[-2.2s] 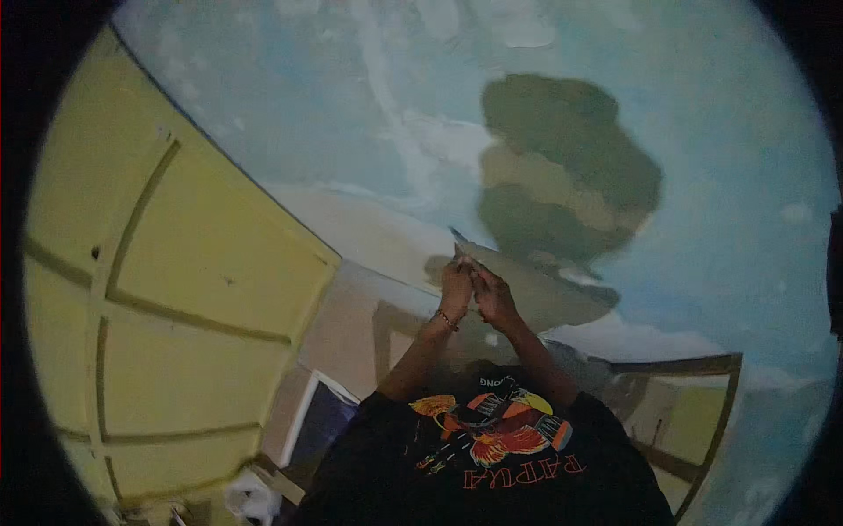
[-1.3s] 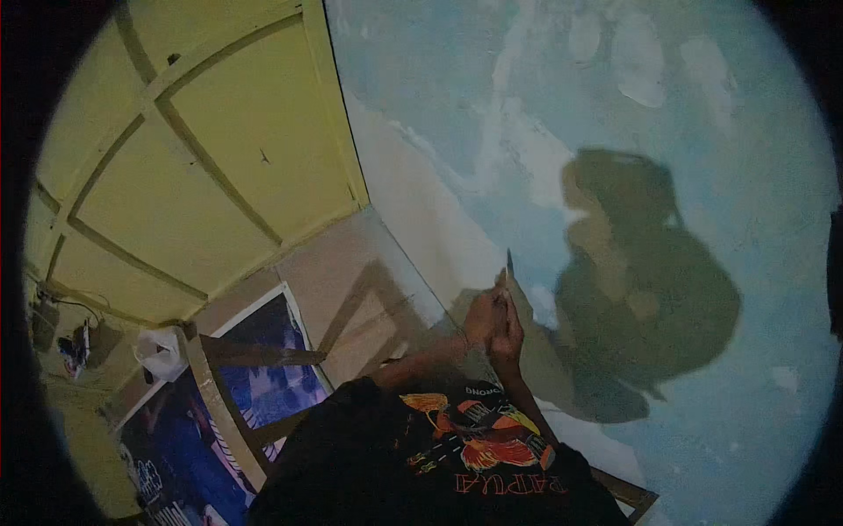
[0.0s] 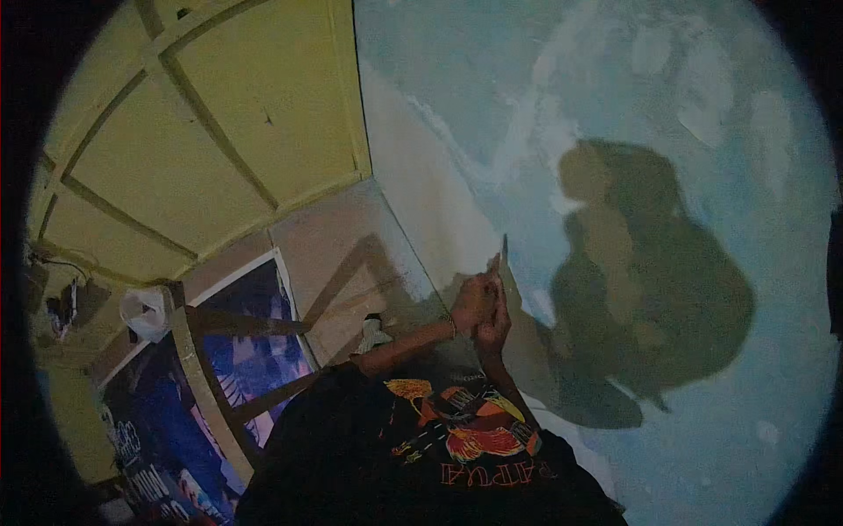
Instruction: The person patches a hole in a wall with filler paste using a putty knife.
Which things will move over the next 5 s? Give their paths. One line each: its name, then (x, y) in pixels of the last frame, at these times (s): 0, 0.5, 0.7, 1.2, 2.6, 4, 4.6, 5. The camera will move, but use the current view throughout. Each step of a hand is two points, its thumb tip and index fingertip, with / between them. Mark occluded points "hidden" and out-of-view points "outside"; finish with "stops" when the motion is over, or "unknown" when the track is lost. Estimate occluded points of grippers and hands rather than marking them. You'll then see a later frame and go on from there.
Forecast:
metal putty knife: (502, 258) (503, 259) (502, 255) (495, 258) (493, 259) (486, 237) (498, 253) (490, 242)
left hand: (497, 283)/(496, 269) (496, 282)/(495, 277) (492, 280)/(490, 276) (497, 285)/(496, 264) (491, 281)/(490, 274) (485, 257)/(483, 262) (494, 273)/(491, 260) (491, 260)/(486, 241)
right hand: (486, 303)/(503, 282) (488, 294)/(496, 280) (488, 292)/(495, 275) (491, 303)/(499, 285) (490, 303)/(498, 282) (482, 279)/(490, 260) (487, 293)/(495, 273) (479, 285)/(493, 262)

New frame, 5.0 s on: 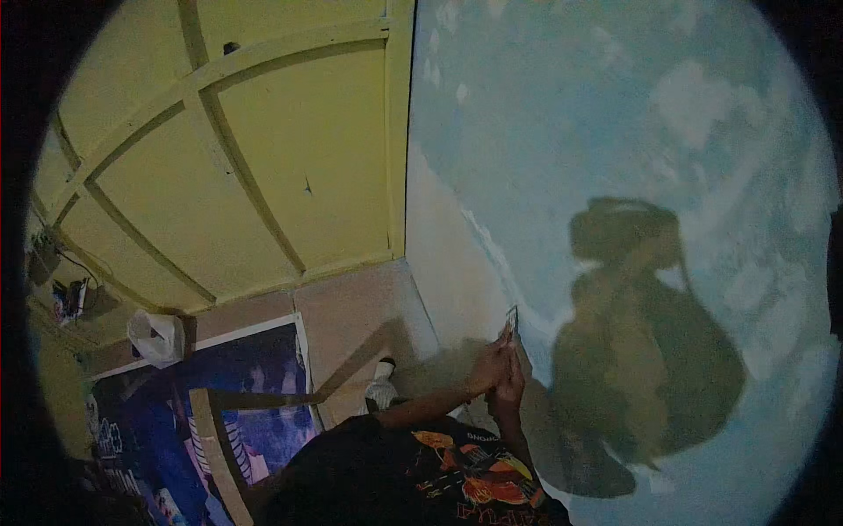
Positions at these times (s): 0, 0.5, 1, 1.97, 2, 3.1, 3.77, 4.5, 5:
metal putty knife: (511, 325) (484, 261) (466, 227) (459, 217) (460, 218) (464, 234) (484, 250) (477, 231) (463, 217)
left hand: (511, 343)/(507, 325) (483, 281)/(486, 275) (467, 247)/(467, 255) (457, 234)/(462, 242) (459, 236)/(463, 243) (464, 245)/(468, 251) (487, 277)/(482, 282) (477, 252)/(476, 260) (463, 235)/(465, 241)
right hand: (498, 365)/(512, 344) (474, 290)/(482, 278) (453, 245)/(463, 240) (436, 226)/(449, 225) (439, 225)/(451, 226) (458, 249)/(462, 248) (475, 266)/(475, 267) (471, 247)/(474, 249) (451, 225)/(455, 231)

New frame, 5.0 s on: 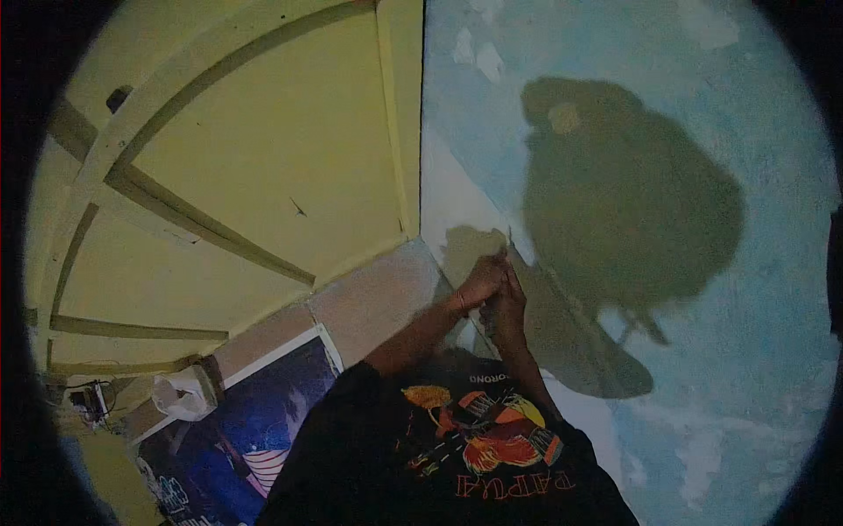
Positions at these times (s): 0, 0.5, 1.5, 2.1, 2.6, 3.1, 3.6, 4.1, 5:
metal putty knife: (508, 247) (514, 248) (491, 220) (485, 213) (474, 216) (478, 210) (481, 209) (477, 209) (474, 204)
left hand: (511, 268)/(510, 268) (512, 269)/(508, 274) (494, 242)/(497, 242) (484, 221)/(483, 234) (466, 222)/(469, 227) (470, 216)/(469, 225) (475, 221)/(475, 227) (470, 210)/(466, 223) (469, 209)/(464, 223)
right hand: (506, 276)/(502, 267) (500, 274)/(502, 263) (491, 251)/(501, 233) (484, 235)/(482, 225) (462, 237)/(466, 228) (455, 220)/(467, 220) (456, 216)/(465, 214) (455, 212)/(464, 208) (453, 208)/(456, 206)

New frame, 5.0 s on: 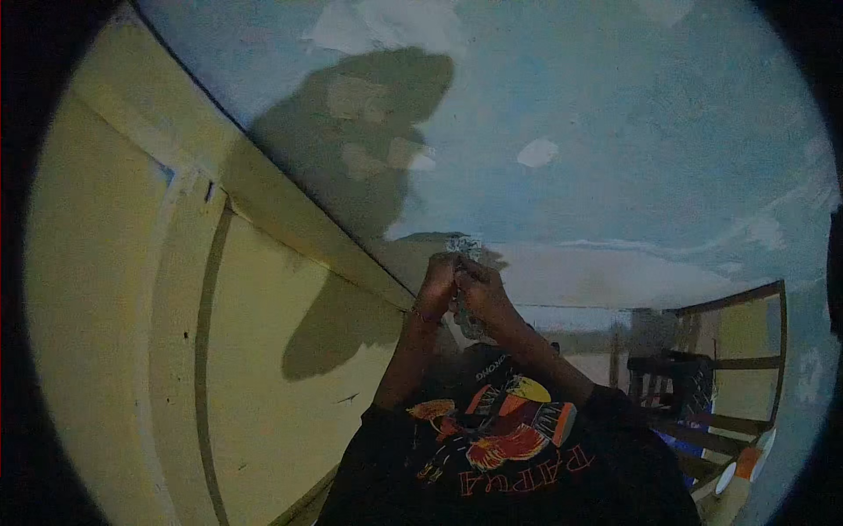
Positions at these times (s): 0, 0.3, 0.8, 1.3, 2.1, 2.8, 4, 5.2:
metal putty knife: (462, 250) (465, 250) (464, 248) (464, 254) (465, 247) (460, 249) (442, 253) (433, 248)
left hand: (462, 257)/(470, 269) (465, 260)/(471, 266) (464, 258)/(469, 269) (460, 263)/(466, 271) (458, 254)/(467, 262) (458, 256)/(463, 267) (445, 263)/(450, 272) (436, 257)/(444, 262)
right hand: (459, 273)/(453, 266) (458, 274)/(454, 269) (459, 273)/(451, 273) (455, 278)/(454, 275) (454, 276)/(451, 265) (452, 271)/(447, 266) (442, 279)/(437, 274) (434, 271)/(432, 261)

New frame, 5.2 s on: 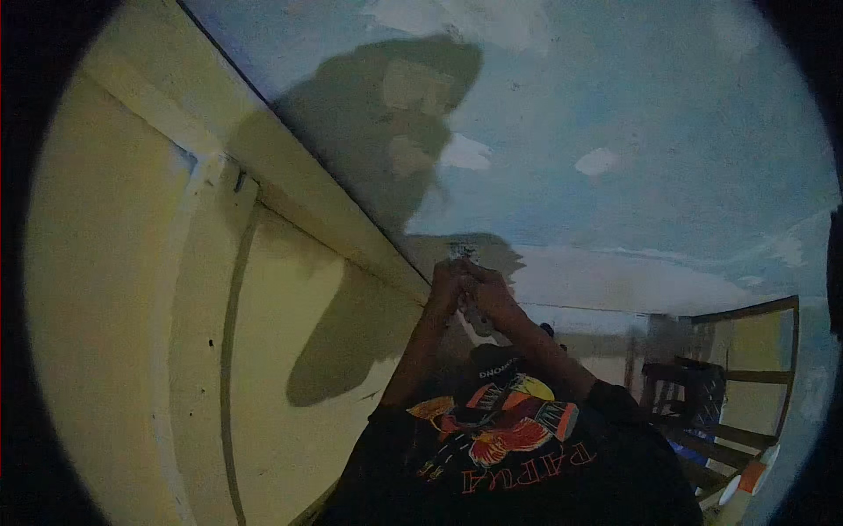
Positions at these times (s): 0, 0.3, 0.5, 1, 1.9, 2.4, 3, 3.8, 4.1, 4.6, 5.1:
right hand: (463, 278)/(460, 266) (464, 273)/(458, 266) (462, 272)/(455, 266) (461, 274)/(456, 270) (463, 275)/(462, 259) (458, 277)/(452, 267) (454, 279)/(450, 271) (468, 275)/(463, 275) (476, 280)/(469, 283) (476, 283)/(474, 280) (469, 272)/(466, 268)

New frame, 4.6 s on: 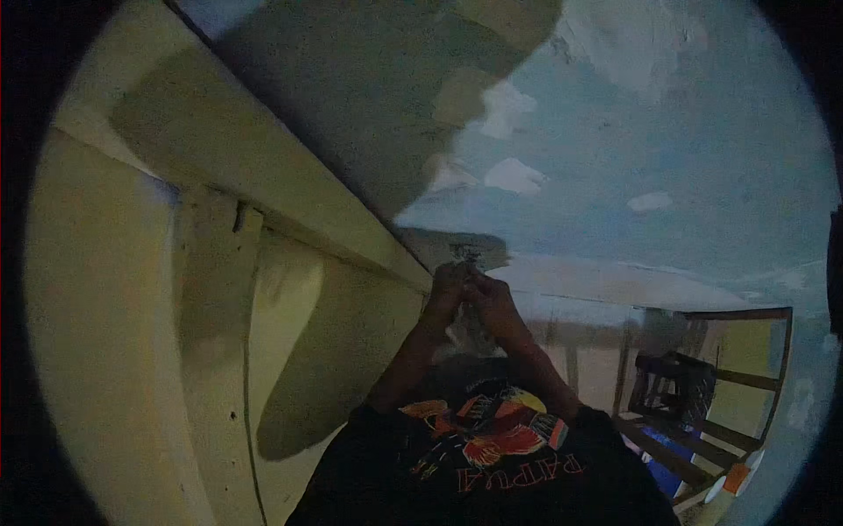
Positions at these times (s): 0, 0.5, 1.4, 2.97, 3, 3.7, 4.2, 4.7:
metal putty knife: (466, 256) (467, 254) (463, 260) (455, 260) (450, 261) (450, 264) (456, 266) (464, 266)
left hand: (466, 266)/(475, 277) (467, 271)/(466, 274) (459, 266)/(464, 272) (447, 267)/(455, 269) (451, 270)/(458, 269) (443, 276)/(453, 278) (454, 274)/(461, 280) (472, 286)/(474, 279)
right hand: (465, 290)/(462, 284) (458, 279)/(454, 272) (458, 285)/(454, 280) (446, 288)/(440, 277) (447, 288)/(441, 279) (442, 292)/(443, 278) (452, 295)/(450, 287) (456, 298)/(453, 286)

